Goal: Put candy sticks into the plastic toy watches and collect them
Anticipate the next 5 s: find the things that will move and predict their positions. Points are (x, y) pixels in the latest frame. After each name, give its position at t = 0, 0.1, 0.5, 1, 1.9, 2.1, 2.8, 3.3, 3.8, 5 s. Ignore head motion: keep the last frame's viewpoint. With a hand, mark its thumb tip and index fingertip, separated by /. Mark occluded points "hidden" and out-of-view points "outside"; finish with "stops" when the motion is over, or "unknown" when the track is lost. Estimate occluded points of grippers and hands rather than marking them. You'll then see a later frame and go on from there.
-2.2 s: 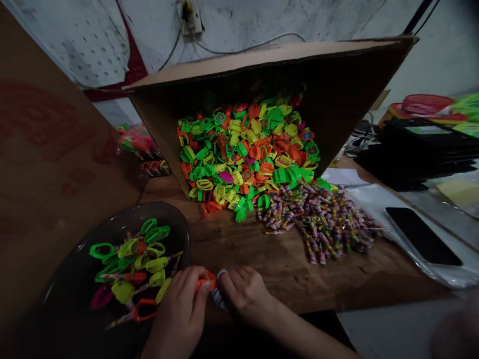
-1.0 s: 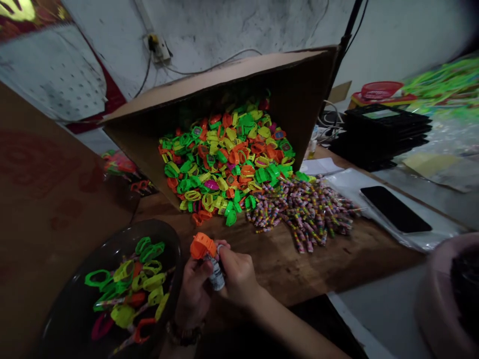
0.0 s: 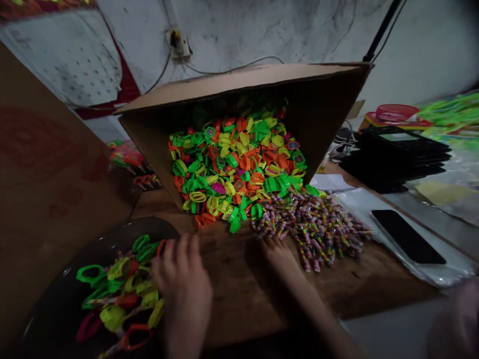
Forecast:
green toy watch: (235, 225) (235, 225) (240, 226) (229, 242) (207, 276) (106, 260) hidden hidden hidden hidden
green toy watch: hidden hidden hidden hidden hidden hidden hidden (234, 231) (233, 235) (211, 278)
wrapped candy stick: hidden hidden hidden (252, 244) (154, 239) (133, 238) hidden hidden hidden hidden
left hand: (200, 257)/(197, 235) (231, 243)/(228, 233) (242, 234)/(243, 232) (232, 251)/(238, 249) (206, 277)/(208, 282) (143, 267)/(127, 260) (237, 228)/(237, 207) (235, 239)/(233, 237) (230, 236)/(223, 227) (210, 279)/(192, 275)
right hand: (270, 247)/(260, 243) (269, 249)/(259, 241) (282, 253)/(271, 251) (272, 267)/(254, 250) (220, 281)/(221, 287) (232, 259)/(228, 246) (285, 248)/(277, 242) (287, 248)/(281, 246) (256, 262)/(249, 249) (236, 287)/(233, 285)

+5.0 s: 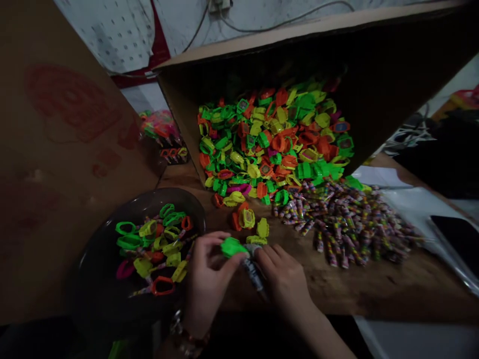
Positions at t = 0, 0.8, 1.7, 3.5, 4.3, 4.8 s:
orange toy watch: (239, 216) (243, 211) (252, 224) (136, 285) stops
green toy watch: (263, 247) (263, 247) (263, 247) (264, 258) (267, 262) (257, 240)
left hand: (234, 248)/(216, 241) (246, 220)/(247, 216) (258, 237)/(266, 232) (267, 274)/(264, 258) (277, 283)/(259, 268) (261, 249)/(251, 227)
right hand: (257, 260)/(253, 258) (292, 226)/(284, 222) (282, 240)/(276, 221) unknown

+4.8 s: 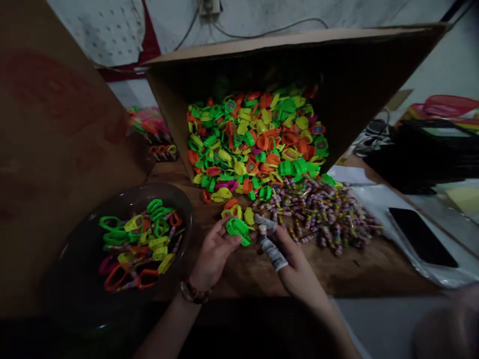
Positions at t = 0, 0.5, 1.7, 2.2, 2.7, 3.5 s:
green toy watch: (238, 230) (234, 233) (223, 266) hidden hidden hidden
left hand: (240, 235)/(233, 218) (239, 238)/(240, 217) (222, 266)/(228, 246) (234, 295)/(264, 271) (271, 258)/(281, 254) (258, 238)/(257, 221)
right hand: (263, 243)/(260, 223) (265, 246)/(256, 235) (239, 264)/(239, 271) (266, 220)/(258, 216) unknown

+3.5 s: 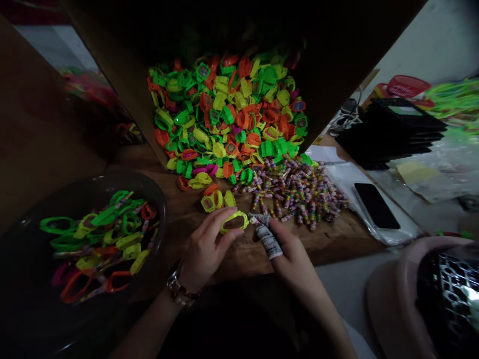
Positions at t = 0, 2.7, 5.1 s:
yellow toy watch: (234, 221) hidden (69, 237)
left hand: (239, 230)/(238, 211) (219, 238)/(211, 218) (216, 272)/(216, 261)

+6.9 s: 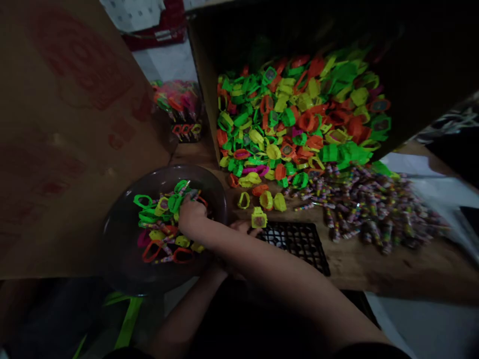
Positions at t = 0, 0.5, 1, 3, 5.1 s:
orange toy watch: (233, 193) (272, 181) (279, 208) hidden hidden
green toy watch: hidden hidden hidden (318, 197) (287, 237)
yellow toy watch: (201, 240) (201, 240) (201, 240) (201, 240) (294, 198)
right hand: (187, 212)/(188, 196) (279, 216)/(268, 209) (266, 218)/(268, 218) (271, 216)/(267, 200) (295, 219)/(291, 212)

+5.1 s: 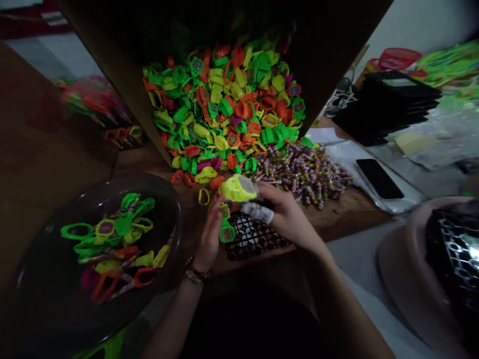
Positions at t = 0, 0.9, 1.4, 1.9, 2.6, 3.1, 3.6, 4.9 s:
black plastic grid tray: (256, 232) (262, 228) (261, 233) (261, 239) (265, 225) (263, 226) (261, 227) (263, 223)
yellow toy watch: (238, 188) (242, 223) hidden hidden (243, 215) stops
yellow toy watch: hidden (163, 261) (163, 261) (206, 171) (240, 254) hidden hidden (233, 250)
left hand: (220, 216)/(222, 199) (236, 216)/(223, 195) unknown
right hand: (238, 210)/(234, 204) (249, 234)/(238, 232) (95, 249)/(98, 240) (198, 234)/(180, 216) (243, 260)/(236, 263) (157, 265)/(134, 270) (142, 253)/(139, 261) (277, 221)/(274, 224)

